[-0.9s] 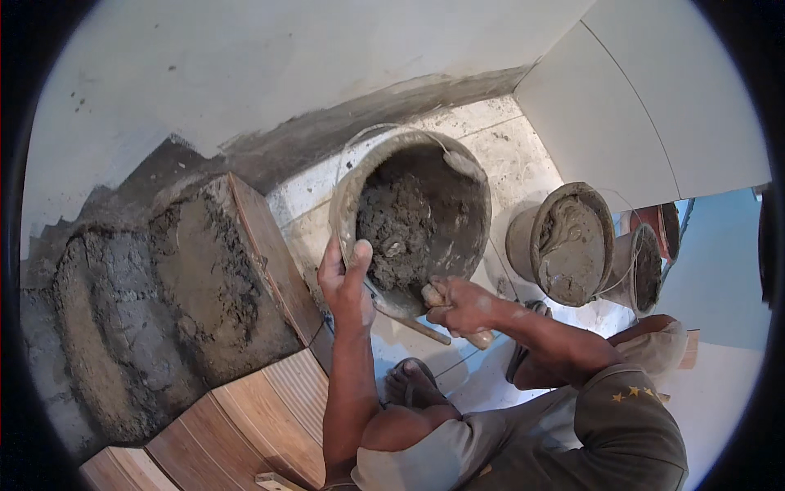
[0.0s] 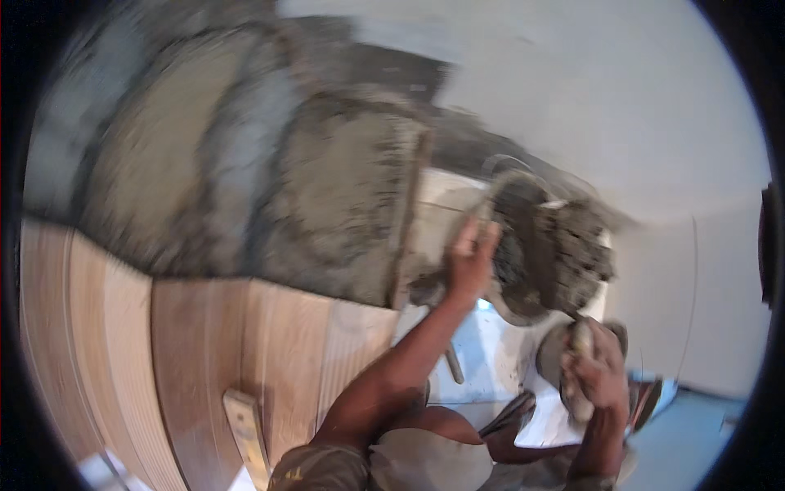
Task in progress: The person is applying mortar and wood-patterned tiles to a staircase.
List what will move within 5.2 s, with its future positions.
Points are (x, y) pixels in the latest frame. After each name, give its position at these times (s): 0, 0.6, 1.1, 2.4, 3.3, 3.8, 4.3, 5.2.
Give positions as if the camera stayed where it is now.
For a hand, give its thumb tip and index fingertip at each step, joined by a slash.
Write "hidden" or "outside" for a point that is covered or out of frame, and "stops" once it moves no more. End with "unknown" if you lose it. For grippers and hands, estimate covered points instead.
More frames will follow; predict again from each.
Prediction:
wooden-handled mortar trowel: (577, 295) (379, 145) (325, 256) (349, 244) (353, 118) (361, 232) (382, 164) (555, 253)
mortar bucket with wire handle: (521, 248) (522, 220) (514, 238) (541, 227) (518, 248) (517, 255) (526, 253) (534, 273)
left hand: (492, 228)/(481, 217) (499, 224)/(484, 210) (456, 237)/(460, 213) (536, 231)/(518, 204) (501, 227)/(464, 208) (502, 236)/(474, 213) (501, 226)/(472, 208) (504, 265)/(509, 225)
right hand: (569, 359)/(563, 342) (406, 243)/(419, 220) (338, 260)/(370, 255) (366, 248)/(396, 253) (369, 126)/(396, 126) (393, 235)/(412, 221) (389, 169)/(417, 187) (560, 297)/(561, 291)

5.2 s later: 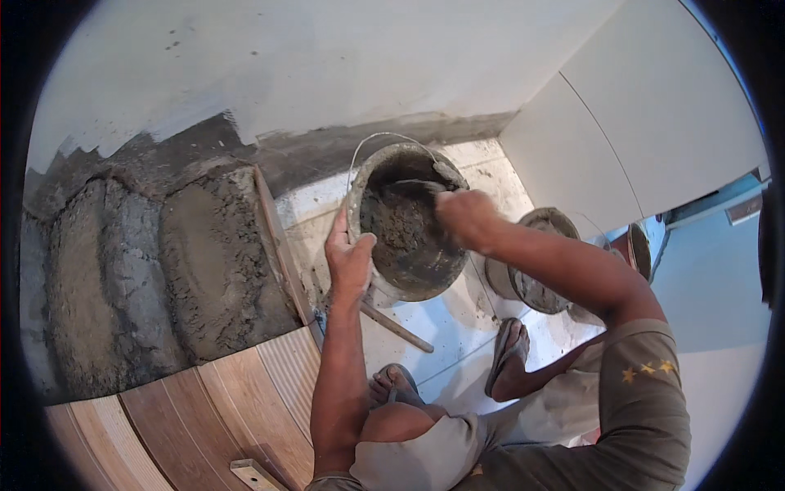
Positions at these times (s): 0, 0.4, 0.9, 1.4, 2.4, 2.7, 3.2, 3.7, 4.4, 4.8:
wooden-handled mortar trowel: (427, 191) (468, 212) (429, 293) (419, 266) (253, 280) (280, 297) (281, 261) (291, 256) (270, 256) (265, 266)
mortar bucket with wire handle: (408, 223) (426, 245) (427, 250) (407, 225) (365, 212) (372, 204) (381, 215) (389, 219) (399, 228) (407, 239)
left hand: (373, 235)/(359, 199) (394, 255)/(386, 213) (401, 254)/(389, 212) (362, 220)/(354, 207) (341, 241)/(345, 228) (360, 223)/(332, 216) (368, 234)/(351, 227) (375, 229)/(341, 232) (370, 223)/(330, 229) (373, 223)/(334, 228)
right hand: (458, 226)/(457, 219) (479, 252)/(480, 247) (432, 319)/(438, 319) (433, 305)/(428, 298) (304, 298)/(299, 264) (309, 289)/(331, 279) (327, 264)/(335, 239) (348, 235)/(336, 218) (294, 219)/(288, 215) (292, 236)/(288, 229)

